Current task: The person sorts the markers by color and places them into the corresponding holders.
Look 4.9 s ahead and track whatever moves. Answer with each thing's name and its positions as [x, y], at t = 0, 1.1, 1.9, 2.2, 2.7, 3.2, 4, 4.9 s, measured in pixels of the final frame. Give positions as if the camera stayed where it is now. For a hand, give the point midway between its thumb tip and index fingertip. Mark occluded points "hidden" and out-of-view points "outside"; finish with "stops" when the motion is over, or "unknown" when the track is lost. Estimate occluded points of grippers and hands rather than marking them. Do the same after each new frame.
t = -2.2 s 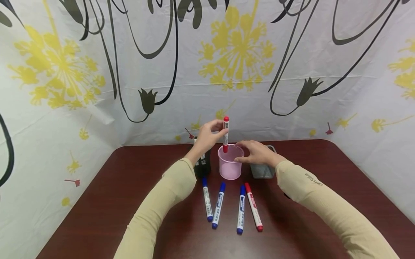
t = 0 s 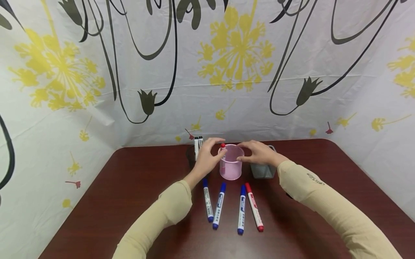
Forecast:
red-capped white marker: [254, 207] [254, 207] [254, 205] [253, 205] [254, 208] [259, 216] [248, 192] [240, 161]
left hand: [230, 146] [261, 229] [265, 224] [261, 222] [264, 224] [267, 219] [256, 186] [246, 151]

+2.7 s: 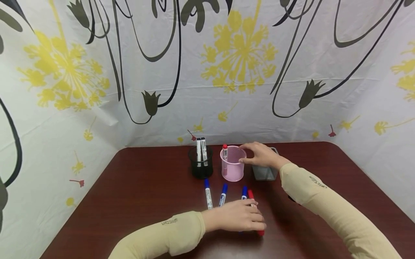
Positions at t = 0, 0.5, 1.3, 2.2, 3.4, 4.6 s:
red-capped white marker: [255, 209] [260, 217] [250, 194] [242, 162] [236, 140] [232, 145]
left hand: [265, 226] [268, 221] [257, 188] [248, 152] [241, 127] [238, 133]

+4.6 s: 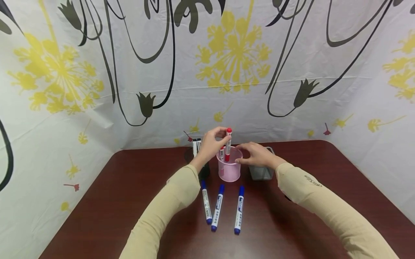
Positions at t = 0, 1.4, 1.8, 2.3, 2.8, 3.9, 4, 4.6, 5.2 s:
red-capped white marker: [228, 145] [225, 160] stops
left hand: [234, 133] [231, 149] [230, 142] [230, 165] [221, 185] [212, 208] [212, 209] [210, 209] [216, 201]
right hand: [239, 155] [239, 155] [239, 155] [239, 154] [254, 142] [270, 157] stops

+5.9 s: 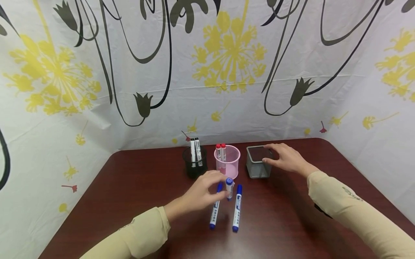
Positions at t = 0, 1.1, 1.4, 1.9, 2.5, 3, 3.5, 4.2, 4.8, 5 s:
blue-capped white marker: [229, 189] [248, 168] [250, 161] [252, 150] [252, 141] [252, 137] [256, 136] [256, 144] [255, 154] [255, 157]
left hand: [234, 189] [252, 166] [255, 158] [258, 147] [257, 137] [258, 133] [262, 132] [262, 140] [260, 150] [260, 154]

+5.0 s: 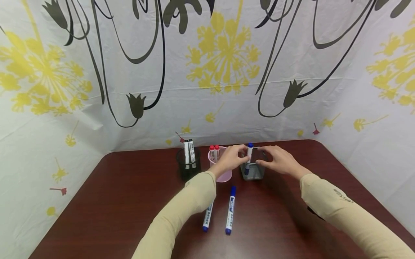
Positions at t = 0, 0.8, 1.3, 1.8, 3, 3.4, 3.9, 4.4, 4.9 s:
blue-capped white marker: [209, 209] [209, 209] [209, 209] [209, 209] [209, 209] [211, 208] [211, 210] [216, 208] [227, 199]
left hand: [254, 155] [253, 160] [253, 155] [240, 175] [217, 217] [217, 220] [218, 219] [222, 211] [232, 200]

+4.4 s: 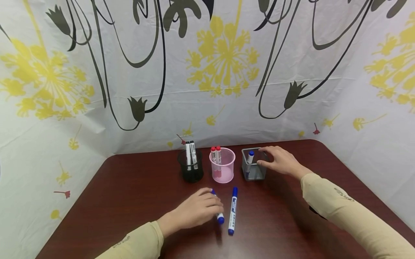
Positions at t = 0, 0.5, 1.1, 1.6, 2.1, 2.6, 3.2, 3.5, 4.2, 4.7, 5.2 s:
blue-capped white marker: [218, 209] [229, 200] [237, 191] [241, 177] [242, 161] [242, 145] [247, 135] [247, 135] [250, 132] [253, 135] [252, 145]
left hand: [224, 212] [234, 201] [243, 188] [246, 172] [247, 156] [248, 138] [253, 127] [253, 127] [256, 124] [259, 127] [258, 138]

